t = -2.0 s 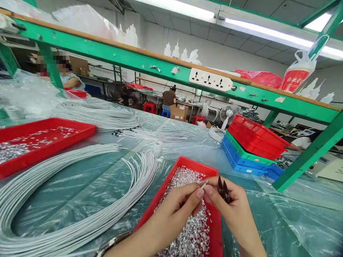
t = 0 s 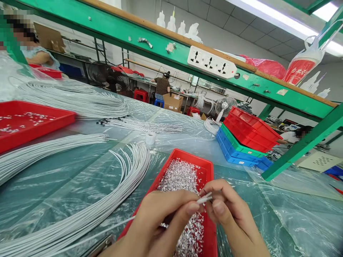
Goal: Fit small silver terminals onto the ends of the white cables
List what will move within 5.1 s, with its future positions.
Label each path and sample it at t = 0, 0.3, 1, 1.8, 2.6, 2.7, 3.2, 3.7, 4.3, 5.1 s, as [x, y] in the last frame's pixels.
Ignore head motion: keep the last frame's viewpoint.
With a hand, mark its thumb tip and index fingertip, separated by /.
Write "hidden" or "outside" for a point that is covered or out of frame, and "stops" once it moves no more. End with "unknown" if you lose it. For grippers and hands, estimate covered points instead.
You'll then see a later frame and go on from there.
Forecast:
dark thread snips: [215, 196] [232, 204] [234, 217] [227, 206] [227, 198] [227, 197] [235, 212] [232, 210] [230, 209] [231, 188]
white cable: [202, 200] [202, 201] [205, 206] [203, 206] [204, 211] [204, 208] [201, 192] [201, 191] [200, 190] [190, 174]
left hand: [194, 205]/[200, 205] [197, 198]/[197, 220] [201, 205]/[200, 224] [197, 204]/[200, 206] [193, 205]/[204, 213] [195, 202]/[204, 208] [200, 191]/[200, 213] [200, 189]/[199, 212] [195, 187]/[199, 207] [190, 173]/[194, 188]
right hand: [210, 194]/[199, 195] [217, 205]/[209, 185] [215, 208]/[209, 208] [209, 207]/[211, 219] [203, 209]/[210, 214] [204, 201]/[207, 208] [210, 195]/[207, 194] [213, 194]/[207, 196] [209, 193]/[205, 199] [215, 179]/[208, 183]

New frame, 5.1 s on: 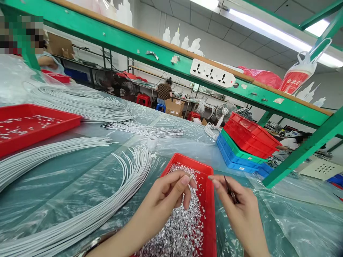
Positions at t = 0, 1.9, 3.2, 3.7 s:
dark thread snips: [230, 191] [217, 185] [212, 189] [217, 206]
white cable: hidden hidden [177, 165] [189, 195]
left hand: [191, 176]/[194, 190] [126, 233]/[128, 223] [172, 174]/[175, 182] [185, 196]/[189, 210]
right hand: [215, 182]/[209, 186] [202, 180]/[211, 193] [198, 183]/[206, 197] [198, 202]/[196, 197]

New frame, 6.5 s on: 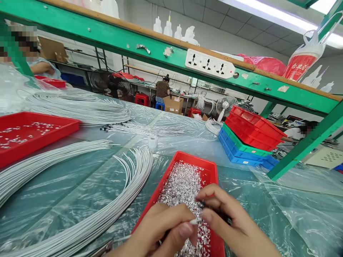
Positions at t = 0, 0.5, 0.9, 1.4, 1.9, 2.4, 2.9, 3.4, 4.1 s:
dark thread snips: [217, 211] [231, 217] [229, 213] [228, 210] [228, 207] [229, 205] [230, 208] [229, 208] [227, 230]
white cable: hidden [200, 220] [202, 222] [202, 221] [200, 210] [199, 207] [200, 212] [200, 215] [197, 241]
right hand: [200, 210]/[196, 203] [196, 227]/[202, 223] [196, 230]/[204, 225] [194, 247]/[208, 223] [203, 211]/[203, 213] [205, 208]/[204, 213] [206, 212]/[204, 216] [204, 215]/[203, 216] [207, 235]/[197, 251]

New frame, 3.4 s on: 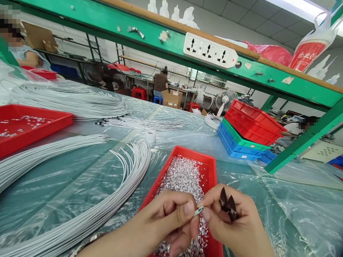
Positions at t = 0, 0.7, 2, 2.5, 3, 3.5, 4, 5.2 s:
dark thread snips: [228, 204] [226, 226] hidden [221, 171] [217, 172] [211, 174] [211, 177] [225, 204]
white cable: [198, 211] [194, 238] hidden hidden hidden hidden hidden hidden
white cable: hidden hidden hidden hidden hidden [123, 181] [167, 155] [194, 199]
left hand: [201, 202]/[190, 239] [206, 251]/outside unknown
right hand: [202, 212]/[201, 212] [205, 231]/[194, 248] unknown

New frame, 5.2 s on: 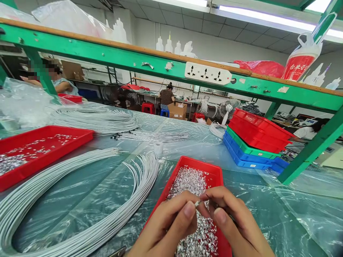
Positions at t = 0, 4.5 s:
dark thread snips: [225, 210] [238, 206]
white cable: [197, 204] [204, 215]
left hand: [199, 203]/[207, 226] [195, 220]/[204, 211]
right hand: [209, 208]/[199, 200] [211, 209]/[211, 209]

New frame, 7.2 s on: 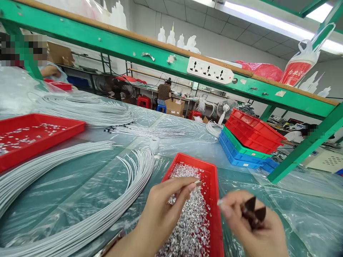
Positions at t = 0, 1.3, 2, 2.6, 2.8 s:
dark thread snips: [253, 213] [233, 179] [230, 182] [225, 184] [225, 184]
white cable: hidden hidden [123, 193] [179, 161] [193, 165]
left hand: [192, 181]/[201, 183] outside [120, 207]/[119, 207] [172, 167]/[173, 172] [188, 169]/[188, 173]
right hand: [224, 205]/[221, 214] [218, 176]/[221, 181] [216, 176]/[221, 188] [211, 177]/[217, 191] [210, 176]/[216, 193]

